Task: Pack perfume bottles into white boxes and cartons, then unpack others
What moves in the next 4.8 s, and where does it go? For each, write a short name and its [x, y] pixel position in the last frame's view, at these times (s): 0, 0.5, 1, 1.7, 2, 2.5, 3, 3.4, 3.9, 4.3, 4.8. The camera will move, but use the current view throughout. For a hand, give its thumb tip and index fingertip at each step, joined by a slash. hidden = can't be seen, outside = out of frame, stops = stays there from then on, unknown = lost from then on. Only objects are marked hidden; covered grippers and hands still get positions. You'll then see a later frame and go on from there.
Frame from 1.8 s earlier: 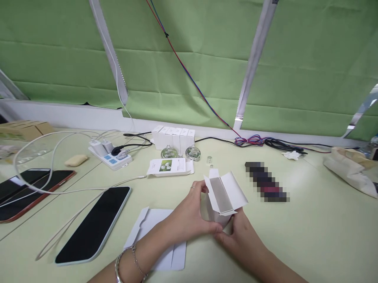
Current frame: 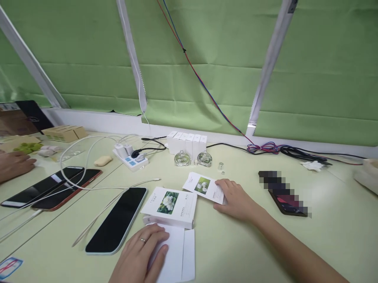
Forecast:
white carton with light green flower picture: [205, 187] [217, 188] [231, 191] [232, 191] [236, 193] [236, 192] [236, 191] [237, 191] [236, 191] [238, 195] [242, 196]
left hand: [163, 248]/[167, 235] [164, 247]/[167, 235] [232, 213]/[239, 200] [229, 209]/[234, 195] [234, 211]/[235, 208] [238, 224]/[237, 226] [228, 215]/[239, 212] [229, 208]/[242, 202] [226, 208]/[241, 206] [223, 192]/[252, 190] [229, 204]/[248, 197]
right hand: [217, 204]/[215, 186] [226, 207]/[228, 184] [253, 198]/[243, 191] [250, 211]/[238, 195] [253, 210]/[246, 205] [257, 213]/[252, 219] [254, 215]/[251, 215] [254, 215]/[248, 213] [252, 213]/[249, 216] [254, 210]/[249, 211] [257, 203]/[254, 204]

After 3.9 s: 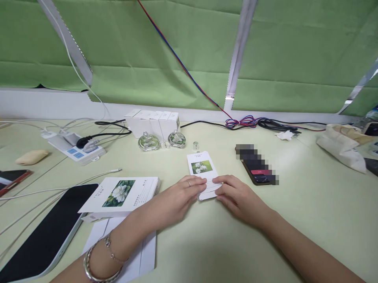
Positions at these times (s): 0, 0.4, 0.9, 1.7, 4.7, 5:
white carton with light green flower picture: [204, 175] [206, 180] [212, 180] [200, 182] [199, 223] [199, 223]
white cardboard insert: [119, 245] [119, 245] [119, 245] [119, 245] [176, 234] [161, 252]
left hand: [193, 196]/[210, 190] [191, 178]/[222, 171] [197, 191]/[218, 179] [138, 187]/[134, 161] outside/[159, 210] outside/[150, 215]
right hand: [222, 195]/[218, 199] [223, 192]/[218, 195] [227, 184]/[223, 186] [224, 188]/[223, 197] outside/[170, 223] outside/[165, 244]

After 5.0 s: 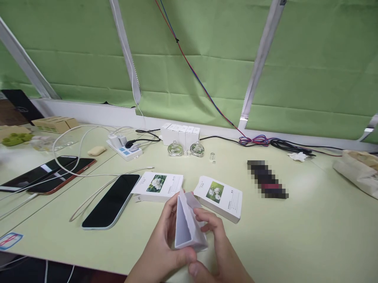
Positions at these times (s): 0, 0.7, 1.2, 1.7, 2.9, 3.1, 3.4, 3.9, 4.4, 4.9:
white cardboard insert: [189, 222] [196, 221] [188, 218] [220, 164] [212, 180] [210, 180] [210, 180] [215, 179] [206, 175] [215, 178]
left hand: [194, 251]/[184, 194] [193, 268]/[179, 192] [190, 249]/[176, 184] [225, 193]/[212, 127] [214, 187]/[211, 161] [213, 187]/[211, 162] [213, 187]/[212, 162] [211, 182]/[217, 169] [208, 178]/[222, 184] [202, 187]/[206, 156]

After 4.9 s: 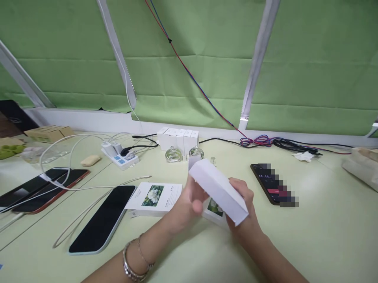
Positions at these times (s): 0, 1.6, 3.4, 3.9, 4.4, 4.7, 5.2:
white carton with light green flower picture: [216, 210] [216, 210] [239, 226] [232, 229] [228, 229] [222, 248] [218, 266]
white cardboard insert: [217, 191] [215, 192] hidden hidden outside [143, 210] [180, 170]
left hand: [201, 208]/[206, 164] [225, 225]/[216, 169] unknown
right hand: [221, 201]/[229, 182] [223, 209]/[232, 167] [242, 204]/[235, 211] [235, 204]/[229, 200] [223, 196]/[224, 205] [210, 202]/[205, 203] [199, 212]/[210, 149]

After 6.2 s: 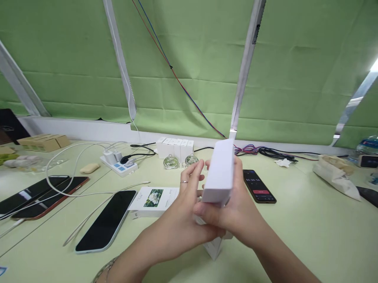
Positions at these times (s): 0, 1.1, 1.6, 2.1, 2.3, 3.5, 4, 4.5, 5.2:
white carton with light green flower picture: [213, 241] [208, 216] [211, 215] [223, 232] [223, 236] [220, 240] [218, 248] [217, 247] [223, 245]
white cardboard insert: [219, 173] [228, 185] [237, 187] [227, 181] [233, 191] [253, 199] [247, 214] [242, 223] [234, 228]
left hand: [223, 225]/[209, 162] [213, 222]/[214, 198] [214, 222]/[212, 195] [208, 212]/[220, 203] [208, 216]/[218, 210] [212, 208]/[226, 212] [214, 212]/[228, 210] [212, 211]/[220, 219] [213, 216]/[224, 203]
right hand: [198, 207]/[216, 155] [209, 196]/[246, 167] [218, 195]/[247, 168] [244, 204]/[212, 175] [250, 217]/[215, 184] [272, 232]/[238, 167] [245, 269]/[232, 187] outside/[212, 208] [250, 255]/[248, 226]

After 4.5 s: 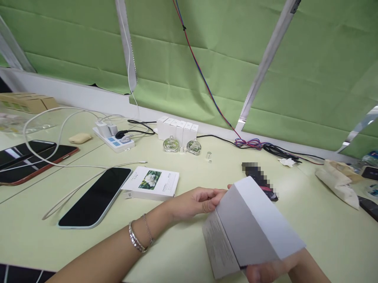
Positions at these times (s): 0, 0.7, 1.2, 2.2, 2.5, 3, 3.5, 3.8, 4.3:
white carton with dark green flower picture: [153, 183] [153, 183] [153, 183] [153, 183] [153, 183] [171, 196] [165, 200] [167, 195] [162, 191]
white carton with light green flower picture: [222, 247] [230, 245] [216, 219] [203, 177] [212, 179] [214, 174] [184, 179] [175, 171] [175, 166]
white cardboard insert: [257, 225] [241, 226] [214, 196] [209, 171] [216, 169] hidden hidden hidden hidden
left hand: [220, 205]/[224, 214] [219, 210]/[231, 197] [202, 217]/[212, 212] [204, 193]/[209, 171] [172, 166]/[169, 143] [178, 199]/[183, 178] [152, 209]/[162, 175] [161, 203]/[167, 171] [151, 185]/[154, 171]
right hand: outside/[219, 201] [257, 257]/[262, 228] [227, 210]/[223, 204] [192, 194]/[215, 167] [202, 190]/[218, 167] [224, 173]/[210, 172] [197, 172]/[195, 168] [183, 171]/[179, 167] [185, 201]/[179, 190]

